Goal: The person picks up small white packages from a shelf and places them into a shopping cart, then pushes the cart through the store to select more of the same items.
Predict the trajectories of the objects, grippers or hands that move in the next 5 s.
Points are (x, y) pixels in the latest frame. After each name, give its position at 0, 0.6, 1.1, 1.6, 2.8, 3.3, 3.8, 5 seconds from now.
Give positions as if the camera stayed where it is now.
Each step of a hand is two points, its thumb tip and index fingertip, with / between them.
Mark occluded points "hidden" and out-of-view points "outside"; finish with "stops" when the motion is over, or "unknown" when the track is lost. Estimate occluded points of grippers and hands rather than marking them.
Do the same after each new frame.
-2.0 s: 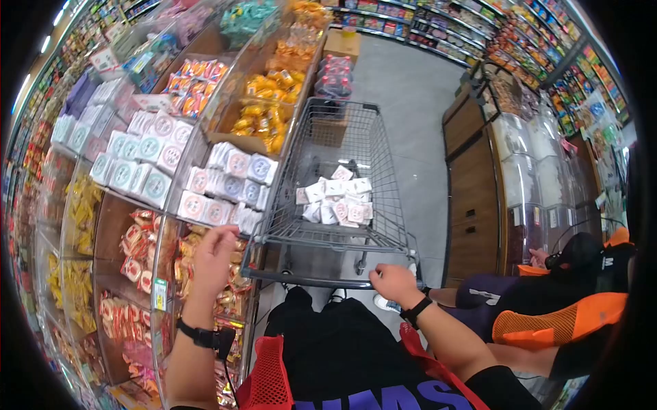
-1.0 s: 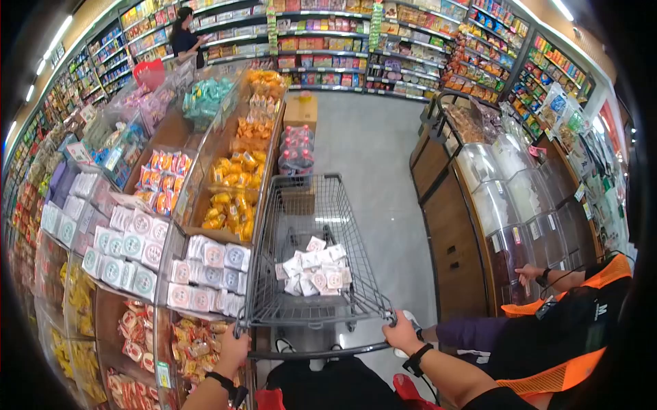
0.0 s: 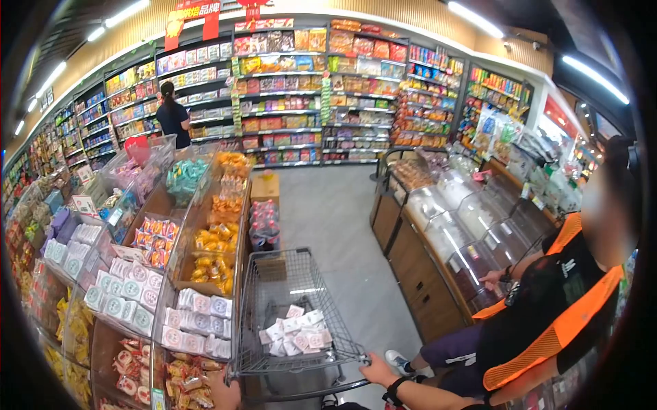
gray wire shopping cart: (293, 324) (288, 349) hidden hidden (317, 382) (323, 371) (331, 350) (336, 328)
left hand: (233, 382)/(226, 373) (235, 406)/(227, 395) unknown
right hand: (360, 367)/(366, 357) (378, 385)/(383, 377) unknown

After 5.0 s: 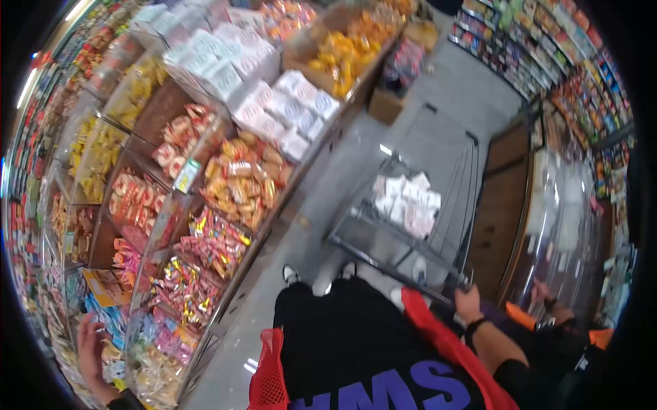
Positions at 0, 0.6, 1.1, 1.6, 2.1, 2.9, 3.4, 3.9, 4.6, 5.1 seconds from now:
gray wire shopping cart: (416, 200) (402, 189) (386, 185) (387, 172) (408, 169) (413, 169) (429, 179) (395, 191) (374, 202) (384, 200)
small orange wrapped snack: (303, 220) (303, 220) (303, 220) (302, 220) (302, 219) (307, 226) (313, 234) hidden hidden hidden
left hand: (91, 329)/(90, 315) (227, 256)/(240, 246) (308, 259)/(312, 261) (319, 235)/(320, 237) (317, 229)/(308, 222) (326, 248)/(322, 245) (314, 240)/(314, 230) (222, 183)/(213, 163) (292, 276)/(288, 255) (290, 276)/(291, 253)
right hand: (457, 291)/(464, 286) (375, 274)/(392, 258) (382, 275)/(392, 266) (414, 242)/(424, 221) (435, 221)/(449, 205) (441, 230)/(450, 223) (418, 257)/(431, 256) (371, 295)/(382, 296) (338, 313)/(347, 305) (429, 292)/(445, 278)

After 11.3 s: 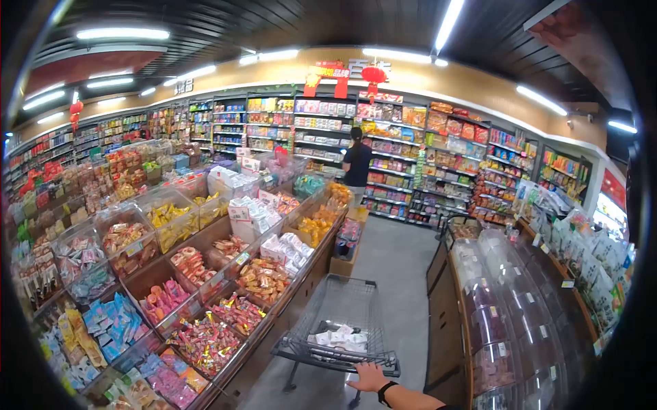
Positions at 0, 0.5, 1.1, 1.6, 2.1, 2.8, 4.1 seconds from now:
gray wire shopping cart: hidden hidden (356, 298) (343, 289) (349, 269) (356, 256) (354, 259)

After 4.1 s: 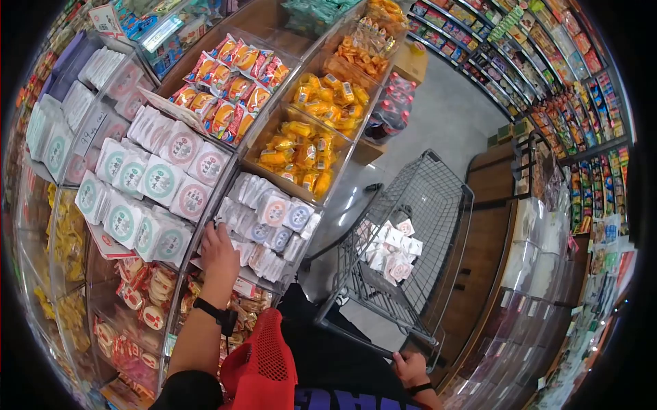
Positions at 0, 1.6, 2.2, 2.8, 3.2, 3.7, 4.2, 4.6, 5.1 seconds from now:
gray wire shopping cart: (402, 251) hidden (402, 247) (429, 267) stops
small white square package: hidden hidden hidden (409, 318) (411, 334) (416, 336) (445, 300) (451, 288) (451, 288)
small white square package: hidden hidden hidden hidden (389, 336) (383, 333) (375, 324) (391, 332) (434, 310)

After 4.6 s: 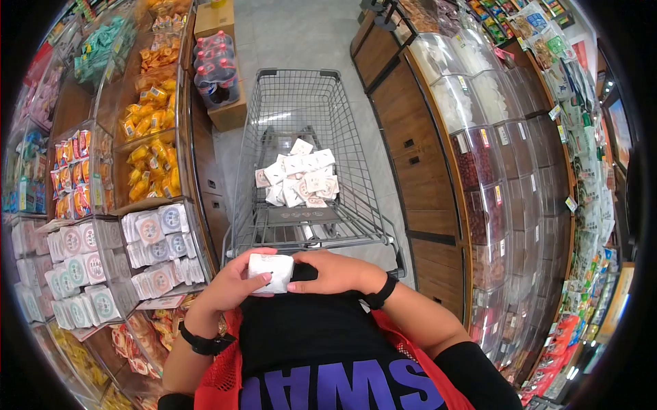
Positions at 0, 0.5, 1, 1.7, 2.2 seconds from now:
gray wire shopping cart: (304, 174) (304, 174) (304, 174) (295, 175) (302, 188)
small white square package: (270, 273) (290, 224) hidden hidden hidden
left hand: (270, 275)/(273, 253) (258, 272)/(256, 249) (228, 298)/(223, 282) (234, 307)/(227, 287) (289, 350)/(278, 334)
right hand: (292, 288)/(290, 265) (305, 236)/(310, 228) (348, 258)/(351, 246) (359, 295)/(367, 276) (368, 303)/(367, 277)

